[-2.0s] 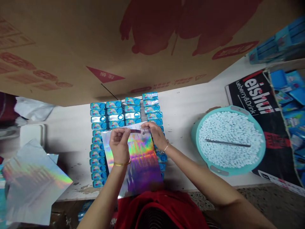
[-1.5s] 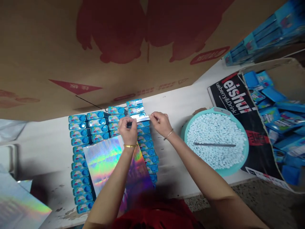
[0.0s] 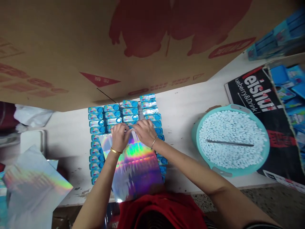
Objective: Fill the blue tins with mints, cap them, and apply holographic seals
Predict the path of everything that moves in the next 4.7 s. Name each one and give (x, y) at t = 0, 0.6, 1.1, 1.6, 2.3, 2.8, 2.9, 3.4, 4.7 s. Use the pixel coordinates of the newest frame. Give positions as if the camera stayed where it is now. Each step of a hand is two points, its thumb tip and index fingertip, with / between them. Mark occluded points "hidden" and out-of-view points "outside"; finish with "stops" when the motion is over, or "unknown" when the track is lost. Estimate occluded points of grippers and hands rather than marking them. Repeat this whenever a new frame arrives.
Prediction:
holographic sticker sheet: (134, 164) (133, 166) (130, 159) (130, 159) (130, 159) (132, 163) stops
holographic seal strip: hidden hidden (140, 134) (157, 115) (155, 116) stops
left hand: (130, 129)/(129, 130) (134, 149)/(135, 149) (135, 131)/(132, 134) (151, 115)/(150, 117) (150, 123)/(154, 117) (123, 133)/(123, 129) (124, 133)/(125, 128) (125, 132)/(125, 130) (143, 133)/(140, 135)
right hand: (133, 129)/(134, 129) (134, 128)/(136, 130) (148, 134)/(149, 137) (164, 114)/(165, 118) (166, 124)/(159, 116) (133, 134)/(128, 131) (132, 135)/(127, 131) (130, 133)/(126, 129) (155, 133)/(157, 138)

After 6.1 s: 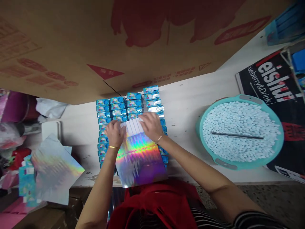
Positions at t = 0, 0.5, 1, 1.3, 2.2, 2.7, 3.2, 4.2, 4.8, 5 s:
holographic sticker sheet: (138, 151) (133, 155) (133, 159) (131, 160) (129, 148) (129, 148) (133, 156) (129, 151) stops
holographic seal strip: hidden hidden hidden (118, 152) (162, 120) (160, 120) stops
holographic seal strip: hidden hidden hidden hidden hidden hidden hidden (124, 142) (163, 132) (165, 130)
left hand: (126, 126)/(123, 122) (121, 128)/(123, 126) (122, 138)/(125, 136) (114, 153)/(113, 154) (157, 120)/(156, 122) (155, 128)/(160, 121) (116, 130)/(117, 126) (116, 146)/(114, 148) (159, 132)/(155, 133) (160, 129)/(157, 131)
right hand: (142, 121)/(139, 116) (124, 124)/(127, 125) (124, 126)/(127, 127) (123, 130)/(124, 129) (169, 119)/(170, 123) (172, 128)/(164, 122) (127, 129)/(122, 125) (130, 138)/(129, 139) (172, 130)/(168, 134) (171, 129)/(172, 133)

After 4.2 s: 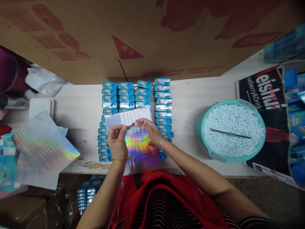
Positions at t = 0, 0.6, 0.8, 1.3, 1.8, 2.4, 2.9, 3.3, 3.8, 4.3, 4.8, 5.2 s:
holographic seal strip: (131, 125) (170, 121) (171, 120) (167, 118) (164, 119) (164, 119) (164, 119) (164, 119) (164, 119) (164, 119) (164, 119) hidden
holographic seal strip: hidden hidden hidden hidden hidden hidden hidden (142, 135) (171, 127) (168, 124) (165, 128) (165, 128)
left hand: (126, 127)/(122, 129) (169, 118)/(163, 120) (168, 117)/(164, 119) (163, 117)/(162, 118) (155, 123)/(159, 118) (117, 118)/(118, 115) (120, 130)/(119, 130) (138, 133)/(134, 135) (165, 127)/(164, 129) (163, 125)/(161, 123) (154, 131)/(158, 124) (111, 120)/(111, 116)
right hand: (140, 120)/(136, 123) (180, 119)/(173, 124) (178, 119)/(178, 123) (175, 118)/(174, 120) (177, 123)/(173, 116) (126, 119)/(121, 114) (124, 118)/(121, 114) (150, 134)/(148, 138) (178, 127)/(179, 133) (175, 125)/(172, 124) (178, 130)/(172, 122) (124, 121)/(120, 117)

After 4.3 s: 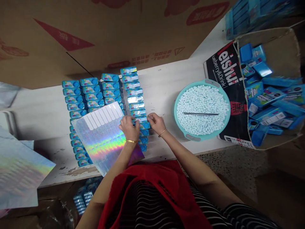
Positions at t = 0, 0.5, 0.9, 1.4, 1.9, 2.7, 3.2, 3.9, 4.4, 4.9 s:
holographic sticker sheet: (105, 137) (105, 137) (110, 145) (110, 144) (106, 145) (108, 145) (107, 145) (106, 145) (104, 146) (96, 148)
left hand: (137, 120)/(135, 119) (129, 128)/(132, 121) (81, 125)/(81, 121) (82, 124)/(81, 123) (73, 130)/(77, 126) (77, 127)/(83, 125) (75, 128)/(78, 124) (76, 128)/(79, 125) (75, 128)/(75, 123) (66, 130)/(70, 130)
right hand: (149, 118)/(147, 118) (154, 122)/(148, 115) (94, 125)/(90, 121) (87, 125)/(85, 120) (79, 124)/(85, 124) (78, 121)/(85, 123) (76, 122)/(83, 124) (74, 121)/(82, 123) (74, 121)/(81, 124) (67, 126)/(74, 128)

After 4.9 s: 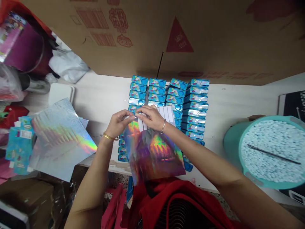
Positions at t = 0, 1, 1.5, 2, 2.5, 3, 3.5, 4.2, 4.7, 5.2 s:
holographic sticker sheet: (153, 145) (154, 145) (153, 147) (154, 146) (153, 146) (152, 141) (152, 134) (152, 134) (152, 134) (154, 140)
holographic seal strip: hidden hidden hidden hidden hidden (135, 135) (199, 145) (203, 139) (201, 138) hidden
left hand: (136, 117)/(133, 118) (133, 117)/(131, 117) (131, 119)/(135, 116) (131, 118)/(133, 114) (132, 119)/(135, 117) (131, 137)/(127, 139) (192, 143)/(185, 144) (198, 138)/(195, 140) (192, 143)/(197, 137) (136, 116)/(135, 108)
right hand: (137, 113)/(137, 116) (135, 116)/(135, 119) (135, 112)/(136, 118) (135, 113)/(136, 119) (135, 112)/(135, 117) (145, 113)/(138, 110) (210, 145)/(204, 150) (211, 139)/(207, 142) (209, 148)/(205, 136) (190, 127)/(187, 117)

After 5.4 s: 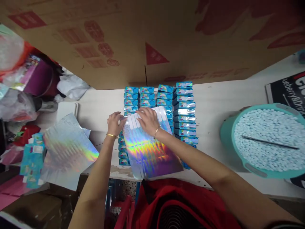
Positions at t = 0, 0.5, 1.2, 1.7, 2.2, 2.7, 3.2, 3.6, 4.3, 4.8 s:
holographic sticker sheet: (151, 143) (149, 144) (150, 142) (150, 142) (150, 142) (148, 140) (150, 135) stops
holographic seal strip: hidden hidden hidden (111, 122) (112, 110) (94, 124) (138, 135) (178, 145) hidden hidden
holographic seal strip: hidden hidden hidden hidden hidden (110, 139) (152, 162) (200, 160) (198, 156) (192, 152)
left hand: (125, 119)/(124, 118) (120, 121)/(120, 124) (122, 122)/(125, 121) (112, 129)/(108, 123) (118, 123)/(112, 111) (111, 145)/(92, 133) (147, 166)/(134, 143) (190, 171)/(180, 148) (193, 155)/(192, 140) (190, 151)/(187, 137)
right hand: (138, 119)/(135, 112) (125, 118)/(127, 121) (124, 117)/(127, 121) (125, 115)/(128, 119) (123, 116)/(126, 120) (121, 117)/(122, 114) (155, 153)/(154, 153) (214, 154)/(199, 154) (203, 155)/(201, 159) (197, 152)/(194, 153)

